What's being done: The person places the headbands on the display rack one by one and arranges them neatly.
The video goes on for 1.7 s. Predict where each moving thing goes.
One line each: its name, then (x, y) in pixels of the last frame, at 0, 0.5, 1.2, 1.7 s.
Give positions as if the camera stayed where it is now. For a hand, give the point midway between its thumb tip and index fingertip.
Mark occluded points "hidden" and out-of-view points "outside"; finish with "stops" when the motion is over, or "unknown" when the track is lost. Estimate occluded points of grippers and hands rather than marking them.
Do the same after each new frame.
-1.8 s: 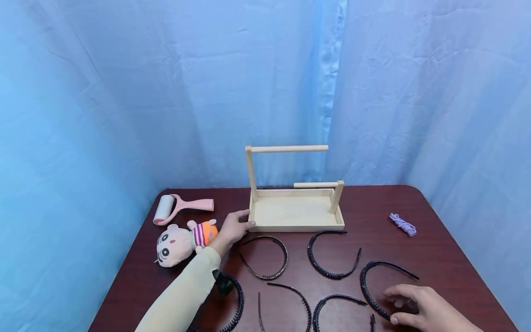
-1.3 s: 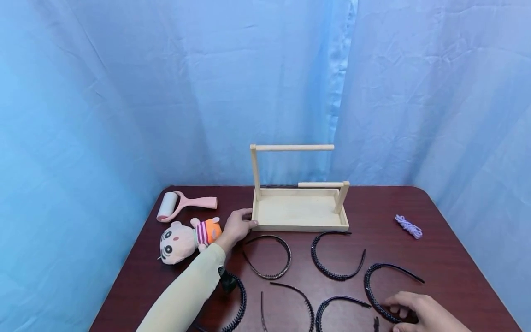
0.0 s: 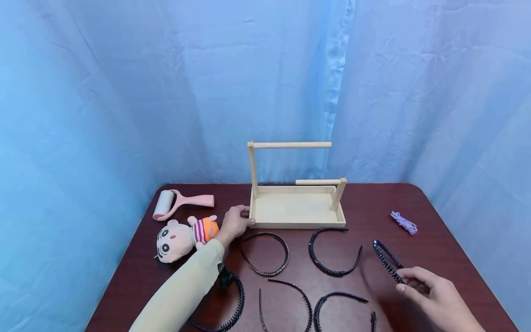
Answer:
black toothed headband: (384, 260) (400, 227) (382, 153) (351, 146)
right hand: (397, 278) (412, 247) (387, 179) (355, 165)

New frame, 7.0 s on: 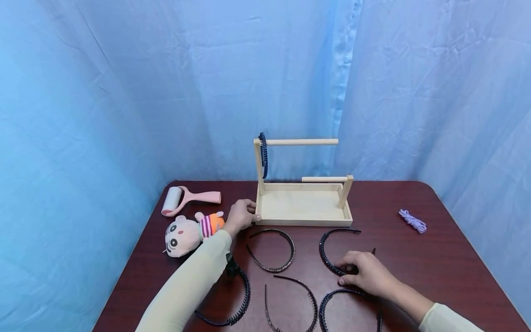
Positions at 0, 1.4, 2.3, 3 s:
black toothed headband: (329, 264) (362, 221) (374, 152) (345, 140)
right hand: (339, 272) (372, 237) (378, 173) (347, 152)

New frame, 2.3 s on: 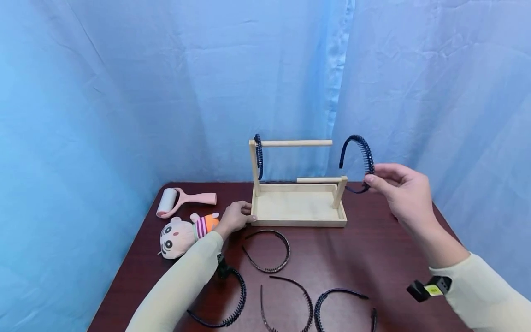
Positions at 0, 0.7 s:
black toothed headband: (367, 152) (338, 141)
right hand: (371, 173) (341, 153)

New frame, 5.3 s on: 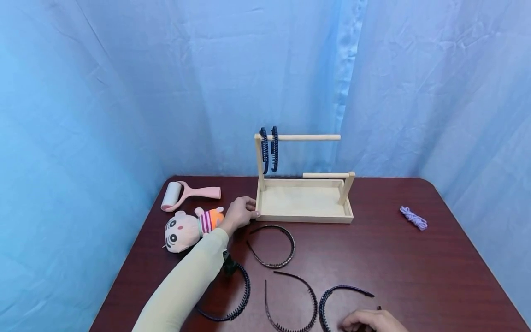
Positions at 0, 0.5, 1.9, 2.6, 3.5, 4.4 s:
black toothed headband: (322, 317) (322, 317) (348, 275) (373, 242) (381, 141) (335, 137)
right hand: (348, 330) outside (359, 290) (375, 250) (381, 162) (338, 149)

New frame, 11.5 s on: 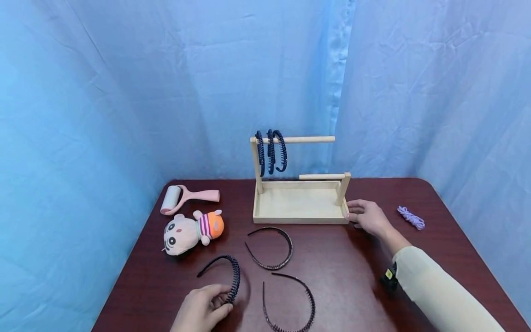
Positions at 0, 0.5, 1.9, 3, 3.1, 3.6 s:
black toothed headband: (236, 275) (251, 249) (311, 180) (343, 182) stops
left hand: (240, 298) (255, 270) (317, 191) (348, 190) stops

